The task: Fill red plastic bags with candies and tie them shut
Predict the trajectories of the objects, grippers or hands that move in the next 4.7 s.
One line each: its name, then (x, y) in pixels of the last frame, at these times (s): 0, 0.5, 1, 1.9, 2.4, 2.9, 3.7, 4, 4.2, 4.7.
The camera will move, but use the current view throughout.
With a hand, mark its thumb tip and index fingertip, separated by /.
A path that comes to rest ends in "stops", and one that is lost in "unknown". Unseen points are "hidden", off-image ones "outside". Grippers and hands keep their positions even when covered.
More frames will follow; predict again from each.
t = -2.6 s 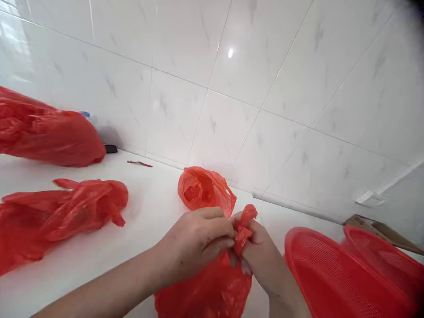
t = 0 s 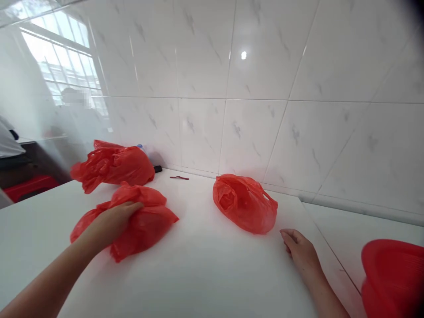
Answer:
red plastic bag: (142, 230) (145, 219) (145, 219) (145, 219) (145, 219) (145, 219) (145, 219) (145, 219) (145, 219) hidden
red plastic bag: hidden hidden (255, 212) (278, 220) (302, 254) (277, 236) (285, 279) (288, 271) (305, 249) (285, 245)
bundle of red plastic bags: (245, 204) (245, 204) (256, 208) (240, 205) (246, 192) stops
left hand: (127, 213)/(144, 211) (218, 206)/(216, 185) (228, 204)/(230, 191) (224, 206)/(226, 207) (276, 264)/(282, 239) (247, 213)/(246, 220) (264, 249)/(274, 259) (256, 222)/(253, 229) (265, 228)/(261, 234) (271, 246)/(263, 233)
right hand: (281, 232)/(280, 233) (244, 215)/(242, 203) (244, 214)/(250, 200) (284, 219)/(285, 231) (302, 255)/(298, 262) (317, 254)/(312, 256) (309, 256)/(316, 268) (324, 259)/(329, 254) (308, 258)/(297, 252) (289, 272)/(286, 266)

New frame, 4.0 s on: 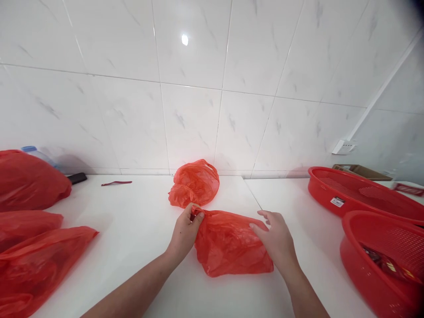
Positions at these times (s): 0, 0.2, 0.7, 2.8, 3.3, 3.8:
red plastic bag: (232, 243) (241, 220) (229, 221) (227, 229) stops
left hand: (203, 211)/(201, 218) (210, 214)/(207, 221) (216, 228)/(210, 219) (214, 221)/(210, 227) (214, 222)/(213, 226) (214, 223)/(214, 229)
right hand: (255, 222)/(259, 216) (243, 227)/(237, 224) (234, 242)/(233, 238) unknown

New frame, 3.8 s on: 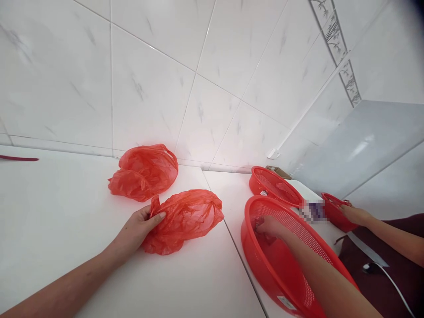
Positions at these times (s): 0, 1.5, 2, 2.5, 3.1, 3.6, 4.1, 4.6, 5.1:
red plastic bag: (182, 220) (176, 235) (178, 234) (176, 234) (177, 235) (176, 237) (177, 235) (177, 235) (178, 238)
red plastic colander basket: (293, 256) (293, 256) (293, 256) (293, 256) (293, 256) (293, 256) (296, 259) (299, 257) (278, 219)
handful of wrapped candies: hidden hidden (259, 223) (260, 222) (263, 206) (188, 243) stops
left hand: (167, 213)/(166, 219) (166, 211)/(168, 216) (169, 214)/(171, 213) (168, 213)/(171, 212) (167, 212)/(168, 217) (165, 211)/(167, 216) (167, 213)/(171, 213) (166, 212)/(168, 215) (165, 211)/(165, 216)

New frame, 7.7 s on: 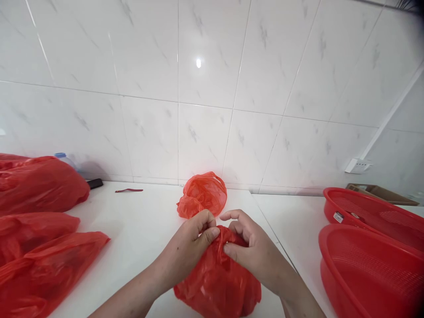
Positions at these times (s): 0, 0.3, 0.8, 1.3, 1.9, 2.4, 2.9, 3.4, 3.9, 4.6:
red plastic bag: (219, 278) (218, 280) (217, 284) (216, 284) (219, 279) (226, 278) (226, 294) (70, 239) (20, 263) outside
left hand: (217, 227)/(210, 239) (218, 232)/(215, 243) (211, 243)/(208, 247) (206, 241)/(204, 245) (207, 246)/(208, 256) outside (203, 314)/(220, 299) (56, 238)/(92, 204) unknown
right hand: (226, 243)/(218, 226) (230, 235)/(218, 231) (225, 238)/(231, 246) (224, 242)/(217, 241) (230, 219)/(222, 214) (231, 221)/(226, 218) (242, 222)/(240, 226) (239, 231)/(239, 227) (237, 227)/(235, 228) (186, 255)/(186, 229)

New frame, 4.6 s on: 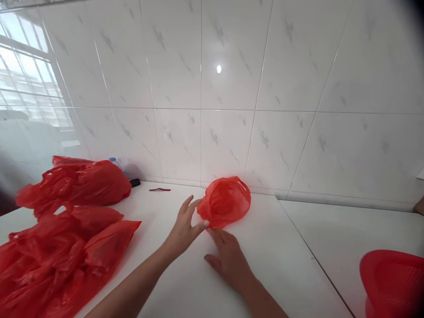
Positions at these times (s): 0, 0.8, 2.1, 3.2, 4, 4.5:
red plastic bag: hidden (218, 218) (253, 269) (251, 248) (265, 257) (261, 265)
left hand: (205, 220)/(201, 201) (210, 233)/(215, 211) (248, 270)/(249, 238) (243, 248)/(240, 260) (245, 257)/(249, 229) (236, 233)/(233, 241)
right hand: (210, 254)/(210, 228) (225, 228)/(223, 228) (271, 258)/(268, 255) (270, 251)/(268, 240) (271, 256)/(268, 255) (259, 271)/(255, 263)

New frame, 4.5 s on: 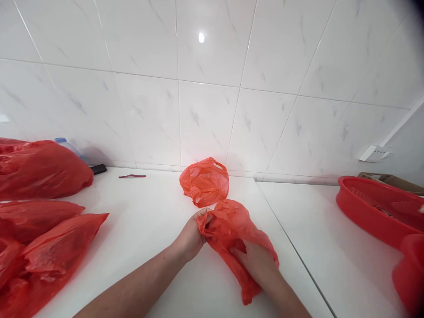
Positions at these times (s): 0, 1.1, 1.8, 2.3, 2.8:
red plastic bag: (238, 243) (236, 252) (236, 250) (233, 239) (229, 236)
red plastic colander basket: (411, 274) (411, 274) (411, 274) (411, 274) outside
left hand: (216, 216)/(212, 224) (201, 204)/(216, 215) (206, 207)/(216, 209) (211, 215)/(213, 209) (211, 216)/(215, 209)
right hand: (236, 247)/(233, 241) (251, 232)/(245, 223) (245, 260)/(240, 265) outside/(348, 311) outside

